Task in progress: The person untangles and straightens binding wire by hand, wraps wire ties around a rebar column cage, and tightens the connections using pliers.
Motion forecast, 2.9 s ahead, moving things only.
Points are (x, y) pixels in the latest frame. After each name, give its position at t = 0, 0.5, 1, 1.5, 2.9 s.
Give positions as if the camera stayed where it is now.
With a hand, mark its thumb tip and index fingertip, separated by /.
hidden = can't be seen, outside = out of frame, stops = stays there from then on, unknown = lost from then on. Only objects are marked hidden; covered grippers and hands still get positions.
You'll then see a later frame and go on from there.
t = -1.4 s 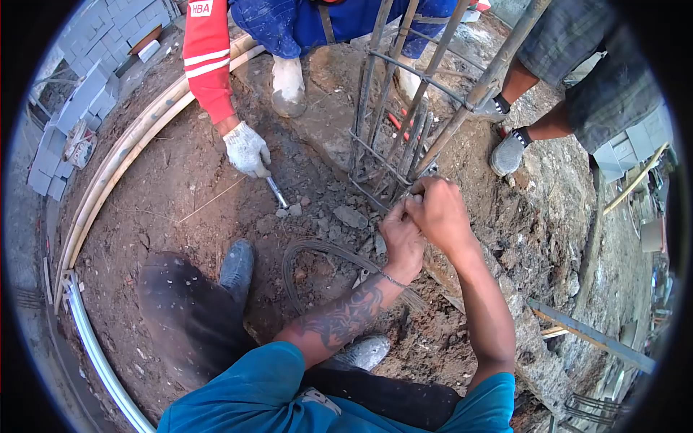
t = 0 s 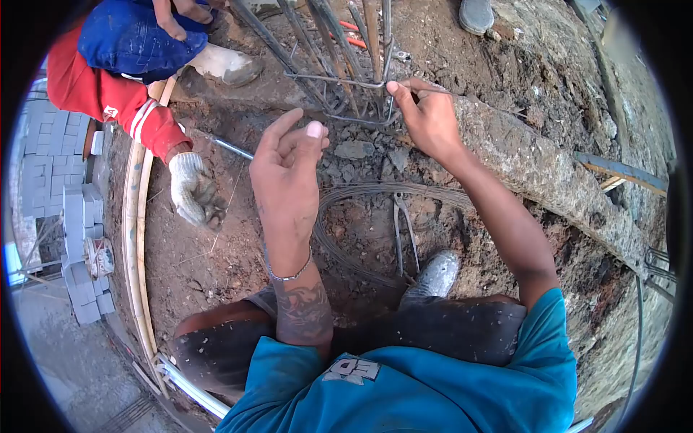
long metal pliers: (404, 225) (404, 225) (409, 227) (469, 187) (460, 126)
left hand: (319, 126)/(304, 112) (413, 237)/(393, 233) (406, 228)/(395, 222) (412, 168)/(409, 168) (415, 74)/(436, 96)
right hand: (392, 88)/(399, 95) (395, 83)/(384, 94) (430, 216)/(442, 196) (443, 208)/(449, 210) (463, 169)/(475, 133)

